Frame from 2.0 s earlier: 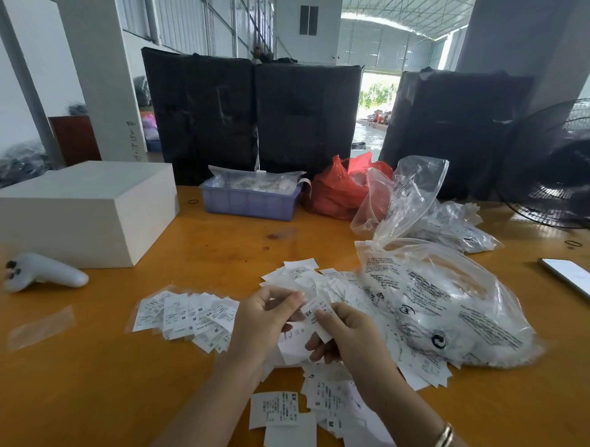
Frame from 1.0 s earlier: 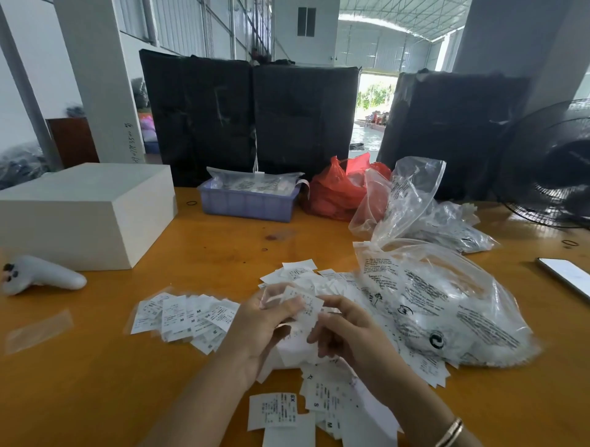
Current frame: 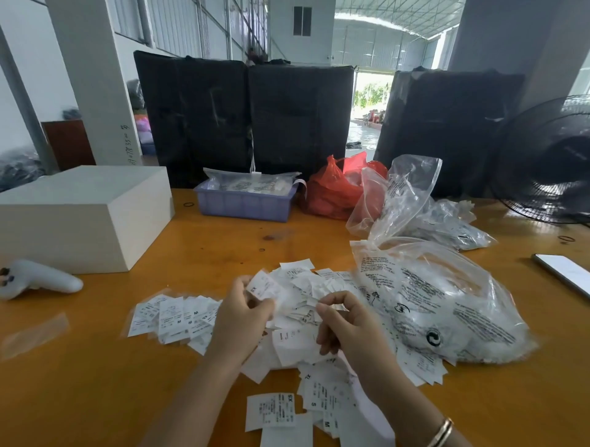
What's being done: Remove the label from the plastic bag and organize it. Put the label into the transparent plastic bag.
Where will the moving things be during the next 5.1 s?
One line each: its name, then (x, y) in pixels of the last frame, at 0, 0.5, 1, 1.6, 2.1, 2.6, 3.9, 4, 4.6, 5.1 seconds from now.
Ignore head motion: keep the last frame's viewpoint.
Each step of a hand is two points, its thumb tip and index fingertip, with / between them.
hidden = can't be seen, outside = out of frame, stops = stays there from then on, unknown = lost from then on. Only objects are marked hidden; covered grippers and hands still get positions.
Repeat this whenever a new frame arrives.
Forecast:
white printed label: (265, 288) (222, 308) hidden hidden (223, 313) stops
small clear plastic bag: (269, 289) (225, 309) hidden hidden (223, 313) stops
small clear plastic bag: hidden hidden hidden (417, 287) (311, 316) (304, 322) (262, 280) (265, 282) (288, 293) (302, 310)
white printed label: hidden hidden hidden hidden hidden hidden hidden hidden (329, 309) (340, 286)
left hand: (271, 297)/(262, 281) (231, 314)/(214, 284) (265, 300)/(261, 274) (267, 300)/(266, 278) (315, 306)/(320, 301) (303, 304)/(300, 312) (262, 279)/(266, 286) (267, 281)/(267, 285) (283, 293)/(287, 288) (310, 306)/(310, 306)
right hand: (315, 306)/(316, 310) (320, 311)/(316, 309) (426, 293)/(412, 278) (415, 287)/(410, 279) (312, 309)/(311, 309) (308, 309)/(310, 320) (294, 333)/(290, 334) (295, 330)/(298, 335) (327, 289)/(317, 291) (328, 294)/(336, 271)

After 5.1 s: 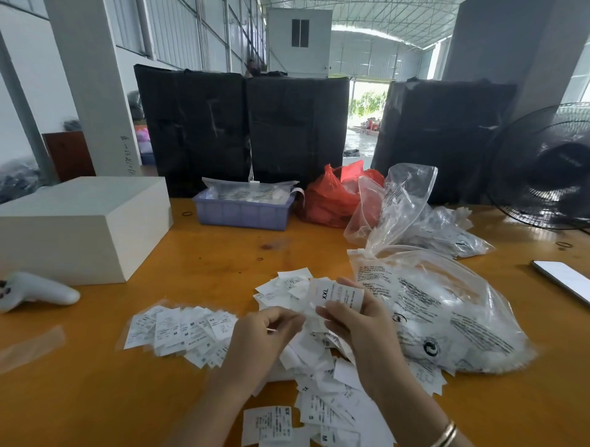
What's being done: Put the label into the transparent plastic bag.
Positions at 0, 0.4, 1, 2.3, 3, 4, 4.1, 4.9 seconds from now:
small clear plastic bag: (300, 321) (304, 315) (297, 330) hidden (204, 347) stops
white printed label: (337, 296) (328, 314) (295, 332) hidden (204, 348) stops
small clear plastic bag: hidden hidden hidden (427, 265) (305, 318) (282, 298) (281, 298) (309, 313)
left hand: (307, 317)/(308, 316) (297, 311)/(301, 304) (296, 310)/(298, 307) (270, 305)/(269, 295) (299, 316)/(301, 320) (272, 297)/(272, 293) (273, 299)/(271, 295) (305, 316)/(304, 308)
right hand: (325, 304)/(332, 281) (315, 317)/(315, 320) (309, 318)/(305, 318) (433, 266)/(429, 253) (307, 318)/(303, 308) (293, 338)/(303, 341) (298, 330)/(302, 339) (325, 306)/(330, 305)

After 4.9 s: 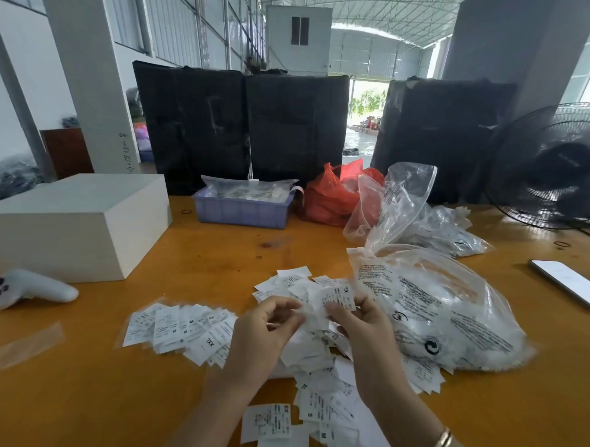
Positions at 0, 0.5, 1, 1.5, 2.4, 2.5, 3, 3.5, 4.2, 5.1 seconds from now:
small clear plastic bag: (308, 311) (301, 306) (301, 312) (300, 311) (300, 308) (300, 309) (298, 312) (300, 309) (297, 308) (294, 319)
white printed label: (334, 298) (331, 302) (322, 315) (324, 314) (319, 313) (321, 314) (319, 328) (324, 308) (320, 307) (309, 323)
left hand: (304, 314)/(303, 306) (294, 307)/(295, 298) (298, 309)/(301, 302) (294, 306)/(297, 304) (299, 305)/(295, 297) (300, 305)/(298, 298) (301, 310)/(297, 296) (298, 307)/(297, 301) (290, 296)/(296, 300) (296, 307)/(292, 295)
right hand: (324, 304)/(329, 303) (329, 306)/(323, 298) (321, 312)/(313, 305) (319, 316)/(317, 302) (314, 317)/(317, 308) (315, 316)/(318, 309) (311, 323)/(307, 320) (320, 307)/(324, 307) (320, 310)/(326, 312) (316, 314)/(317, 315)

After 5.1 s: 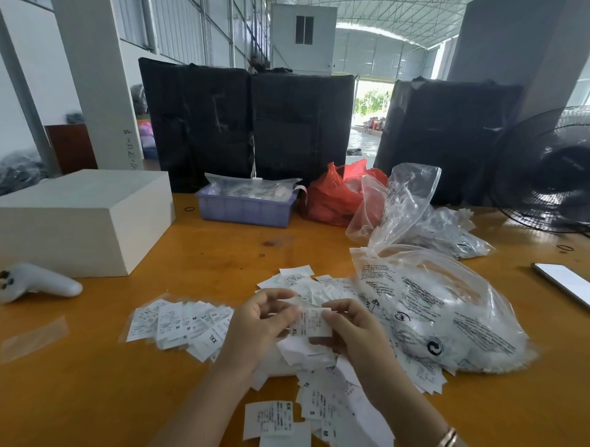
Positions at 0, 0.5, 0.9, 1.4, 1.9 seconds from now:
small clear plastic bag: (297, 318) (297, 316) (292, 314) (293, 319) (197, 317)
white printed label: (312, 323) (300, 317) (290, 314) (289, 318) (197, 317)
left hand: (299, 306)/(295, 294) (304, 314)/(301, 296) (305, 311)/(299, 292) (298, 311)/(299, 289) (199, 326)/(196, 288)
right hand: (319, 314)/(320, 315) (314, 315)/(313, 319) (308, 319)/(306, 313) (309, 324)/(309, 322) (383, 335)/(374, 339)

